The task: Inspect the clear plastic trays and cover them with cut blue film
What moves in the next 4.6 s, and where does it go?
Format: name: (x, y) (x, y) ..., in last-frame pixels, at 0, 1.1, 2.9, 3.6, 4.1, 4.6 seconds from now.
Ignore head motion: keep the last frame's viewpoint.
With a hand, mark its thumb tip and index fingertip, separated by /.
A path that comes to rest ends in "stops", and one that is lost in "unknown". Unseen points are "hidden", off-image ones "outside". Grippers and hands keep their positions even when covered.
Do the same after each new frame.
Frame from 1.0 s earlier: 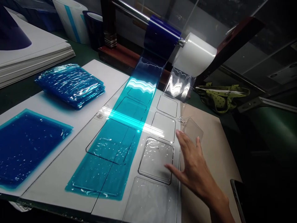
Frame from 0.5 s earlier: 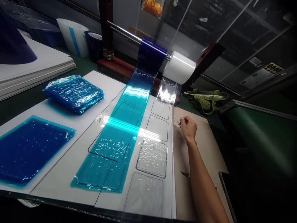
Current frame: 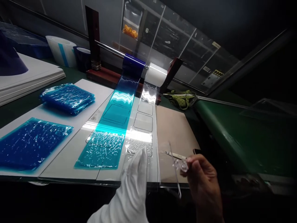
small clear plastic tray: (162, 168) (147, 196) hidden (122, 188) (146, 193) (155, 205)
slim craft knife: (175, 155) (175, 155) (175, 155) (174, 155) (159, 192) (156, 202)
clear plastic sprue: (181, 165) (178, 204) hidden hidden hidden hidden
left hand: (156, 190)/(151, 156) (156, 213)/(164, 171) unknown
right hand: (193, 161)/(188, 164) (181, 205)/(170, 202) outside (174, 149)/(173, 151) (171, 196)/(160, 203) outside/(160, 222)

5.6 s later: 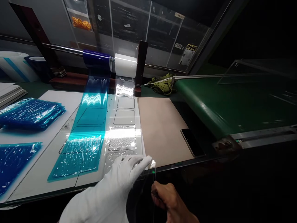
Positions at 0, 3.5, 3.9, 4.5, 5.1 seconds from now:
small clear plastic tray: (144, 189) (125, 117) stops
slim craft knife: (156, 194) (158, 137) (161, 138) (120, 145) (142, 142)
right hand: outside/(155, 206) (149, 123)/(150, 118) (162, 138)/(163, 141) (113, 146)/(115, 150) (137, 143)/(138, 148)

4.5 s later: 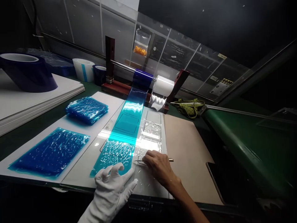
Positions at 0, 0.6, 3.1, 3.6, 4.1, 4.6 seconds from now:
slim craft knife: (154, 161) (176, 166) (164, 144) (160, 136) (189, 151) (174, 167)
left hand: (132, 177)/(134, 171) (136, 209)/(132, 177) (135, 141)/(139, 137) (134, 141)/(137, 137) (139, 141)/(141, 135) (141, 164)/(141, 155)
right hand: (146, 159)/(146, 164) (167, 164)/(167, 170) (159, 140)/(158, 143) (150, 137)/(152, 136) (179, 148)/(178, 150) (170, 166)/(171, 168)

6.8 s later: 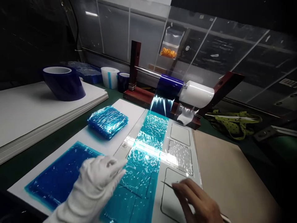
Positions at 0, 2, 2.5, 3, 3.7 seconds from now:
tray covered with blue film: (132, 195) outside (71, 169) (71, 176) (76, 160)
slim craft knife: hidden outside hidden hidden (153, 133)

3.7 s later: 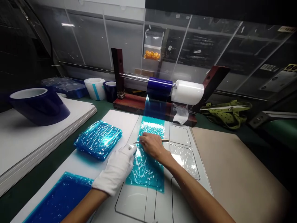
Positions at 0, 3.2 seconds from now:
slim craft knife: (151, 142) (233, 209)
left hand: (134, 152)/(138, 153) (177, 197)/(171, 165)
right hand: (143, 140)/(143, 144) (228, 203)/(225, 207)

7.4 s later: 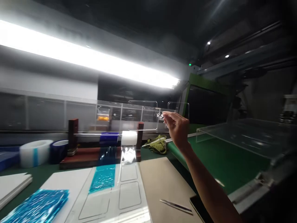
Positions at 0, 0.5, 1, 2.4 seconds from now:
joined pair of clear plastic trays: (159, 115) (123, 97) (114, 106) (89, 169)
right hand: (163, 114)/(161, 114) (129, 98)/(126, 97) (121, 112)/(116, 107) (152, 165)/(160, 145)

